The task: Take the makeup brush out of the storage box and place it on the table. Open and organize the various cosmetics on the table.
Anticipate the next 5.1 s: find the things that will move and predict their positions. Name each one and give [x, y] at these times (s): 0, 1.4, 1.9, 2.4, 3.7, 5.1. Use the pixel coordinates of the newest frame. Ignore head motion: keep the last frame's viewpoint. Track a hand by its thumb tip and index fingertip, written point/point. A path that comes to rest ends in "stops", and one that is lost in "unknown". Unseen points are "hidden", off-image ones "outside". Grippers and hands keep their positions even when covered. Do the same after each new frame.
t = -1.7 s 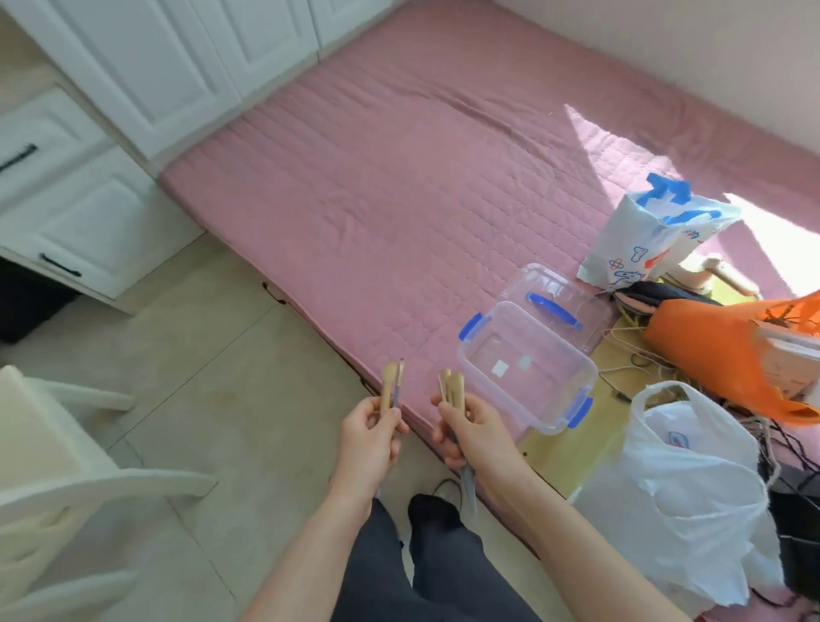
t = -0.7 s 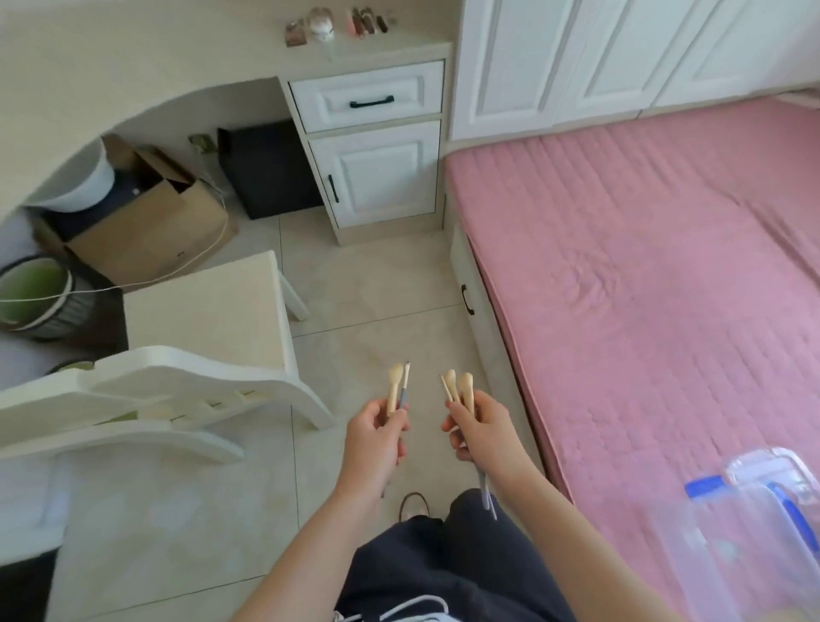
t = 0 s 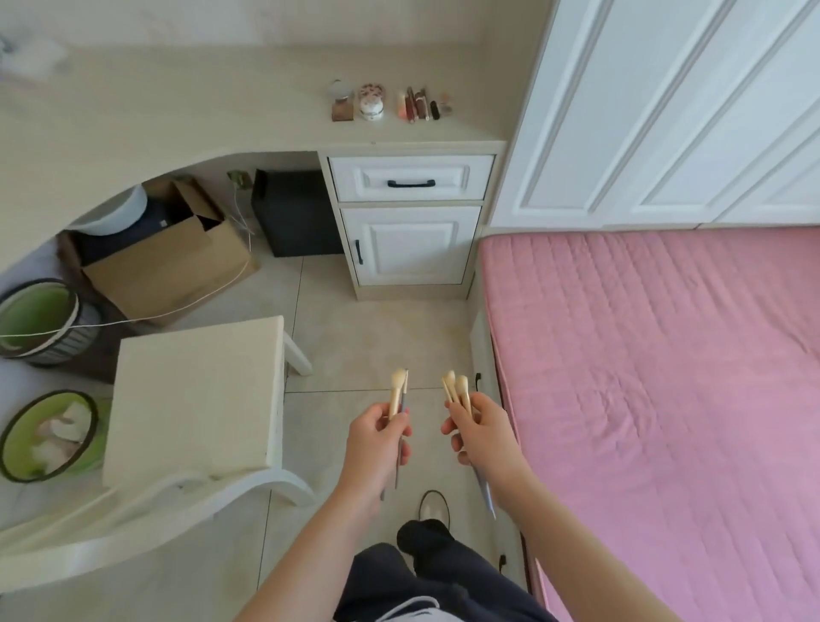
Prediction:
small bunch of makeup brushes: [396, 426] [386, 160] [421, 101] [457, 92] [469, 103] [466, 103]
larger bunch of makeup brushes: [470, 433] [438, 161] [462, 105] [483, 102] stops
left hand: [404, 408]/[410, 411] [391, 150]/[396, 153] [424, 92]/[428, 89] [462, 86]/[460, 86] [461, 96]/[462, 94] [335, 89]/[334, 84]
right hand: [451, 402]/[444, 408] [431, 145]/[424, 143] [456, 90]/[449, 89] [477, 83]/[474, 86] [483, 96]/[480, 93] [375, 72]/[372, 69]

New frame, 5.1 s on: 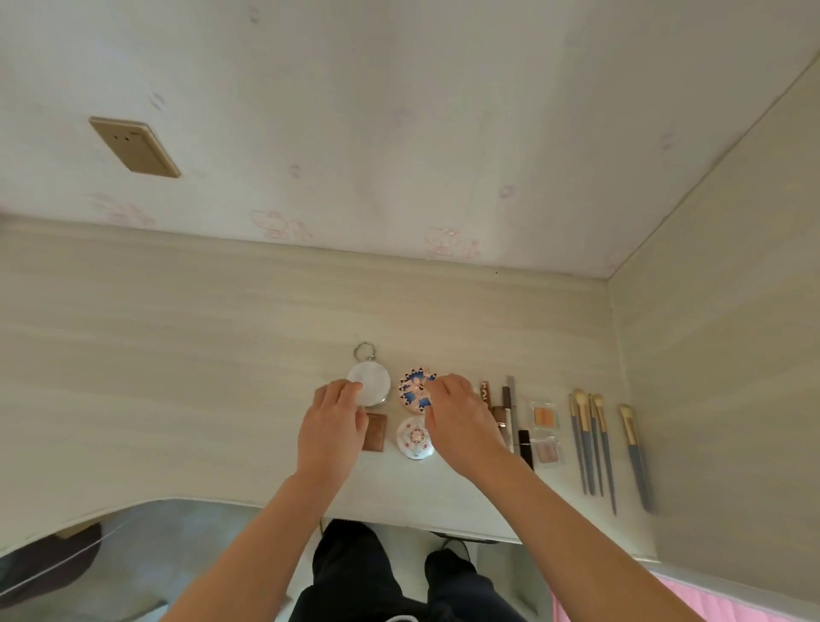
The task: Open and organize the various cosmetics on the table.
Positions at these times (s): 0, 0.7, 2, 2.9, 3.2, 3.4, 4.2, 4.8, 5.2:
round silver compact with ring: [368, 382] [367, 382] [300, 355] [209, 345] [214, 345] [202, 350] [122, 430] [126, 427] [128, 422]
left hand: [356, 414]/[357, 392] [360, 383]/[354, 357] [288, 349]/[292, 332] [198, 370]/[203, 325] [208, 375]/[206, 328] [198, 381]/[197, 333] [120, 463]/[127, 404] [122, 458]/[127, 400] [123, 454]/[129, 397]
right hand: [431, 404]/[425, 379] [369, 385]/[396, 362] [320, 346]/[322, 335] [228, 339]/[234, 326] [227, 341]/[229, 325] [217, 348]/[217, 328] [114, 459]/[115, 415] [119, 449]/[113, 408] [123, 441]/[115, 401]

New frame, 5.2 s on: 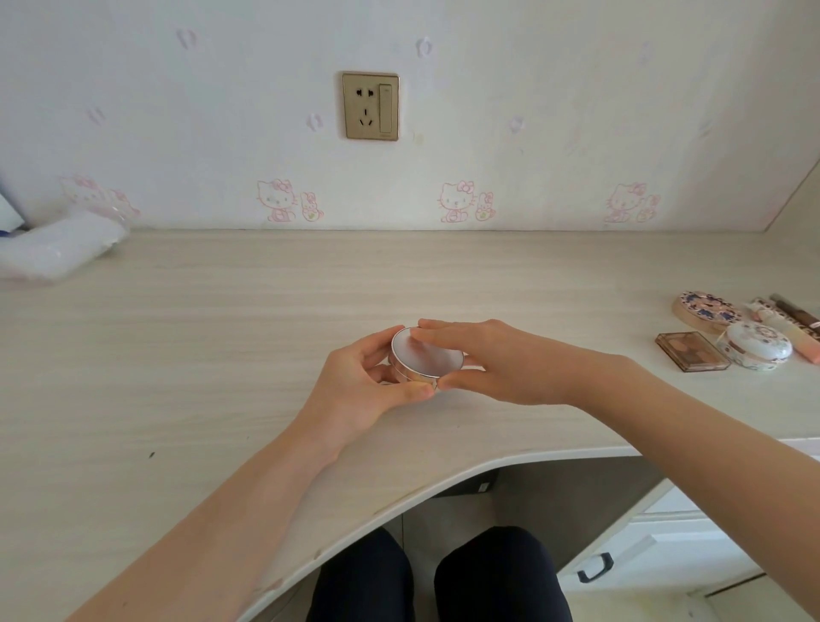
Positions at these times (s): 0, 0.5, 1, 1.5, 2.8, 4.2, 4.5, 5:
round silver compact with ring: [427, 357] [425, 355] [419, 347] [416, 362] [417, 371] [387, 293] [379, 270] [375, 260]
left hand: [432, 400]/[410, 332] [430, 399]/[406, 327] [428, 389]/[409, 320] [432, 407]/[395, 320] [432, 415]/[384, 312] [393, 311]/[364, 264] [383, 286]/[348, 248] [379, 273]/[365, 258]
right hand: [435, 377]/[408, 330] [431, 387]/[400, 329] [432, 348]/[398, 315] [433, 335]/[409, 318] [431, 335]/[408, 314] [395, 308]/[397, 285] [388, 282]/[391, 267] [383, 271]/[388, 258]

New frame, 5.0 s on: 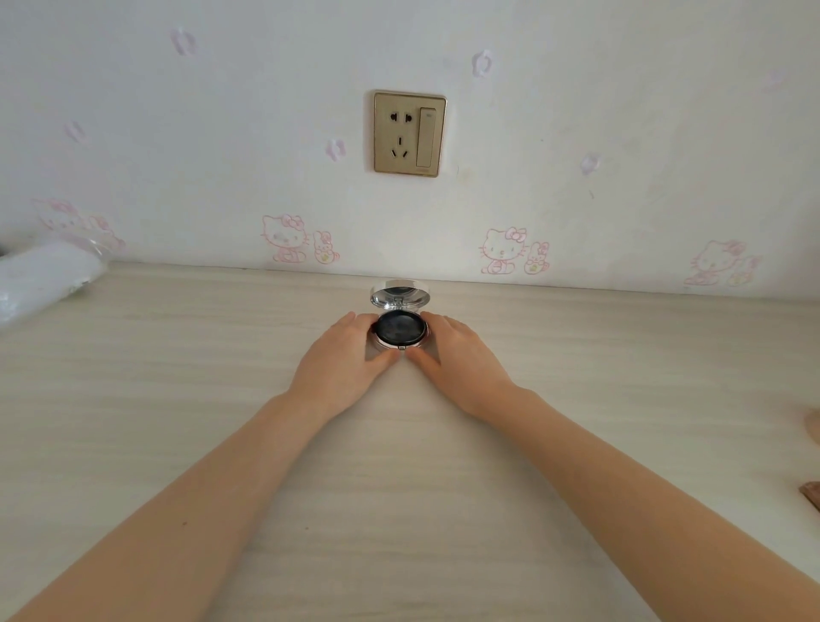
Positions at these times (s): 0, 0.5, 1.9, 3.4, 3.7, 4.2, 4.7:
blue-patterned rose-gold compact: [814, 425] [814, 425] [811, 422] [749, 399] [644, 419] [520, 452] [512, 441]
left hand: [404, 347]/[386, 322] [397, 371]/[398, 331] outside/[786, 416] [786, 415]/[781, 380] [663, 439]/[660, 404] [518, 470]/[506, 443] [492, 444]/[515, 444]
right hand: [409, 344]/[416, 324] [480, 367]/[485, 329] outside outside [727, 428]/[721, 414] [554, 517]/[554, 416] [530, 509]/[525, 422]

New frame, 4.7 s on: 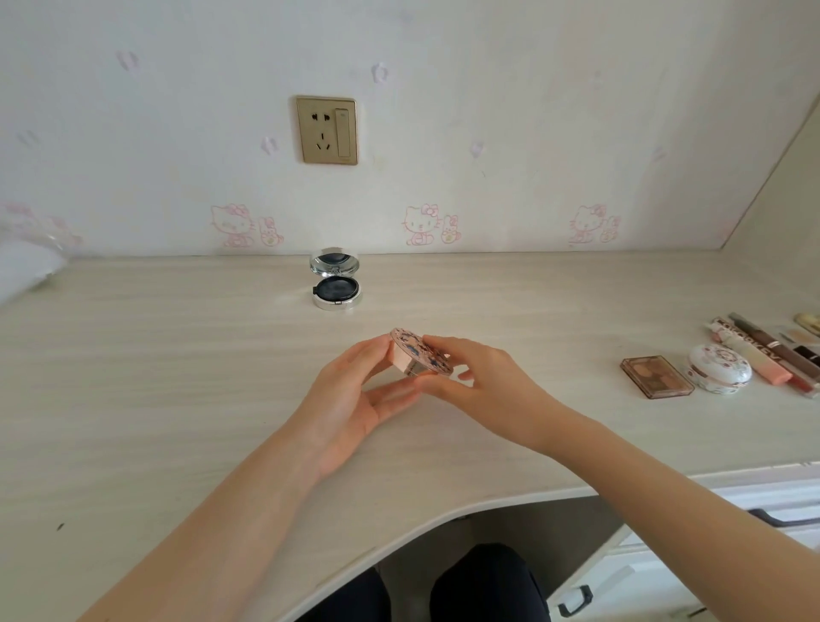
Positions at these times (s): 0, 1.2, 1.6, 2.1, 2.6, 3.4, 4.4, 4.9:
blue-patterned rose-gold compact: [420, 355] [421, 365] [432, 380] [425, 386] [425, 381] [425, 381] [415, 335] [404, 296]
left hand: [390, 341]/[411, 345] [398, 362]/[415, 341] [417, 394]/[403, 346] [420, 405]/[391, 337] [422, 404]/[397, 342] [420, 404]/[390, 344] [407, 352]/[401, 327] [396, 307]/[393, 304]
right hand: [415, 375]/[419, 329] [419, 387]/[403, 333] [428, 398]/[413, 347] [421, 380]/[412, 354] [419, 338]/[416, 357] [450, 389]/[465, 339] [421, 353]/[428, 329] [408, 310]/[416, 298]

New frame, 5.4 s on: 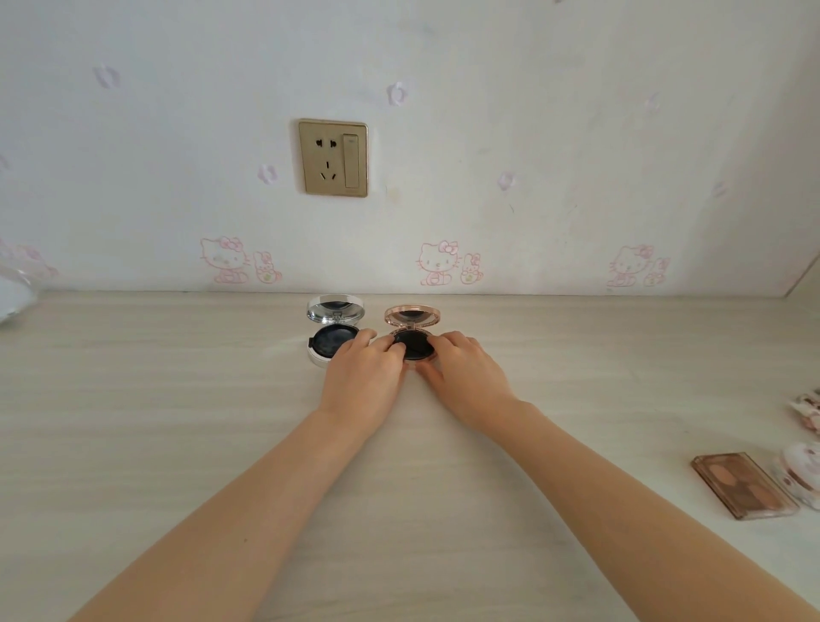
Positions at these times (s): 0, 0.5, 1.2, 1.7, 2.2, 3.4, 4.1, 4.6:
round white floral powder jar: [803, 472] [803, 472] [803, 472] [803, 472] outside [709, 434] [492, 451] [468, 464]
left hand: [401, 356]/[398, 350] [427, 377]/[426, 359] [675, 458]/[676, 443] [803, 439]/[782, 435] outside/[767, 467] [765, 486]/[709, 408] [526, 499]/[486, 426] [504, 521]/[467, 441]
right hand: [418, 356]/[426, 339] [476, 382]/[479, 347] [779, 470]/[767, 431] outside outside [758, 430]/[713, 440] [513, 430]/[506, 436] [452, 491]/[446, 431]

